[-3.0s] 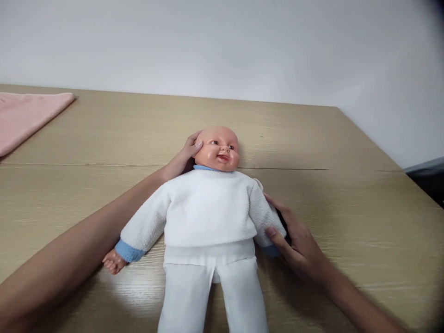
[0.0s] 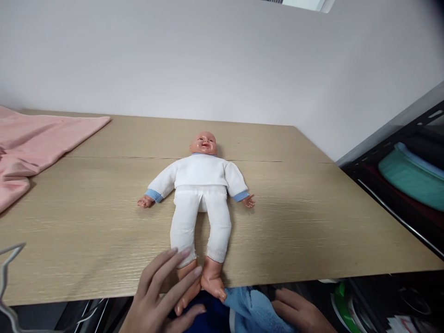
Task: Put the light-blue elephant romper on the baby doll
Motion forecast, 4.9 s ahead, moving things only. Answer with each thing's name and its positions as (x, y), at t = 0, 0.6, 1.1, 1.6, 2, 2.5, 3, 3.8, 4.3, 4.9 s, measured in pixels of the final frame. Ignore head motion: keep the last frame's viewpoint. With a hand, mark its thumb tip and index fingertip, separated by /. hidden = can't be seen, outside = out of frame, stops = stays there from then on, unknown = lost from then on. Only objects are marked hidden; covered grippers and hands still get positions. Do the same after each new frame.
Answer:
baby doll in white top: (201, 192) (203, 176) (208, 163) stops
light-blue elephant romper: hidden hidden (232, 264) (223, 203) (219, 180) (202, 155) (190, 149) (211, 151) (215, 172) (218, 155)
left hand: (191, 293)/(195, 272) (206, 244)/(212, 225) (221, 274)/(238, 255) (211, 213)/(216, 185) (207, 154)/(210, 156) (181, 107)/(183, 106) (175, 92)/(178, 110) (167, 106)/(167, 118) (197, 177)/(212, 146) (203, 134)/(199, 122)

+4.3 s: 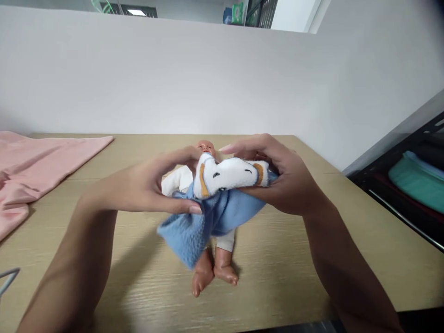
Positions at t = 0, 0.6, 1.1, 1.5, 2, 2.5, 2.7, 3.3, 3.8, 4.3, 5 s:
light-blue elephant romper: (215, 203) (217, 185) (233, 179) (237, 190) (228, 201) (230, 187) (232, 201) (223, 189) (229, 181) (228, 179) (221, 294)
left hand: (196, 209)/(211, 174) (201, 164)/(196, 152) (214, 160)/(215, 153) (234, 193)/(238, 182) (222, 175)/(205, 187) (202, 202)/(195, 194) (197, 208)/(186, 200) (199, 210)/(197, 199) (214, 183)/(203, 188) (218, 177)/(213, 171) (189, 295)/(190, 277)
right hand: (228, 189)/(222, 154) (240, 173)/(254, 156) (264, 135)/(275, 127) (255, 150)/(254, 138) (240, 207)/(236, 202) (241, 174)/(232, 161) (231, 173)/(233, 170) (228, 157)/(219, 158) (239, 163)/(217, 149) (217, 184)/(209, 163) (216, 291)/(205, 291)

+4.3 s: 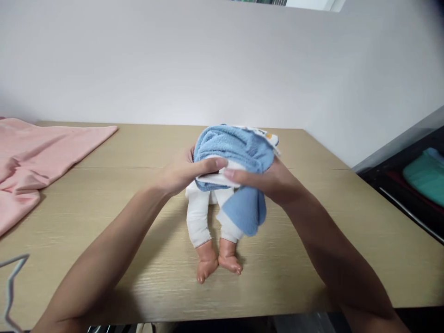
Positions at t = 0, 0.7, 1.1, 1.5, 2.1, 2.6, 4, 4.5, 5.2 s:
light-blue elephant romper: (237, 171) (227, 283) (219, 282) (209, 273) (214, 262) (217, 266) (222, 254) (220, 252) (219, 245)
left hand: (227, 170)/(221, 163) (195, 283)/(196, 266) (191, 290)/(189, 259) (184, 277)/(192, 246) (188, 254)/(188, 245) (186, 261)/(194, 232) (178, 251)/(181, 242) (168, 230)/(172, 227) (190, 235)/(196, 201)
right hand: (226, 176)/(218, 155) (222, 280)/(211, 280) (216, 280)/(207, 252) (215, 279)/(204, 270) (211, 262)/(202, 254) (209, 268)/(194, 248) (231, 226)/(230, 223) (237, 221)/(235, 223) (240, 209)/(237, 210)

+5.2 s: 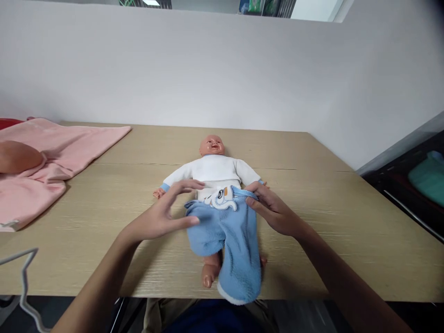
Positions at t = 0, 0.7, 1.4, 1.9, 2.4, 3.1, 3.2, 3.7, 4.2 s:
light-blue elephant romper: (226, 231) (239, 234) (231, 218) (237, 220) (238, 225) (236, 234) (238, 232) stops
left hand: (201, 221)/(206, 193) (243, 225)/(247, 218) (219, 223)/(235, 221) (244, 217)/(249, 215) (238, 217)/(241, 211) (231, 224)/(249, 205) (232, 223)/(246, 202) (237, 217)/(243, 198) (242, 222)/(248, 197)
right hand: (246, 200)/(243, 202) (257, 200)/(259, 210) (252, 200)/(243, 206) (239, 220)/(240, 206) (247, 225)/(243, 209) (243, 241)/(245, 223) (247, 241)/(250, 228) (265, 240)/(263, 231) (253, 243)/(249, 227)

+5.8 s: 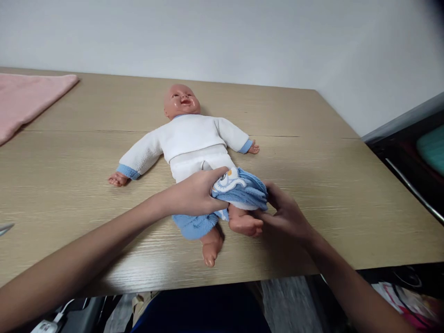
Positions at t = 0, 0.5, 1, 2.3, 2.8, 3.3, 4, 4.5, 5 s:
light-blue elephant romper: (225, 198) (223, 189) (223, 198) (197, 175) (200, 180) (190, 182) (197, 182) (202, 185) (202, 186)
left hand: (229, 202)/(231, 192) (231, 193)/(238, 183) (240, 204)/(234, 197) (167, 140)/(165, 146) (166, 182)/(168, 153) (159, 166)/(167, 157) (163, 157)/(172, 166) (159, 148)/(174, 155) (161, 143)/(165, 154)
right hand: (247, 209)/(248, 196) (246, 184)/(238, 169) (246, 194)/(239, 182) (212, 135)/(216, 144) (228, 169)/(228, 164) (219, 167)/(217, 166) (231, 163)/(224, 163) (239, 154)/(230, 155) (233, 155)/(230, 159)

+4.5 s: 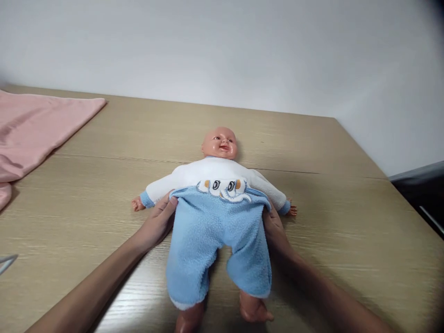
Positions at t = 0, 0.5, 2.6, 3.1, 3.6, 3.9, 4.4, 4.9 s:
light-blue elephant romper: (219, 233) (220, 237) hidden (228, 228) (218, 233) (215, 233) (212, 234) (213, 237)

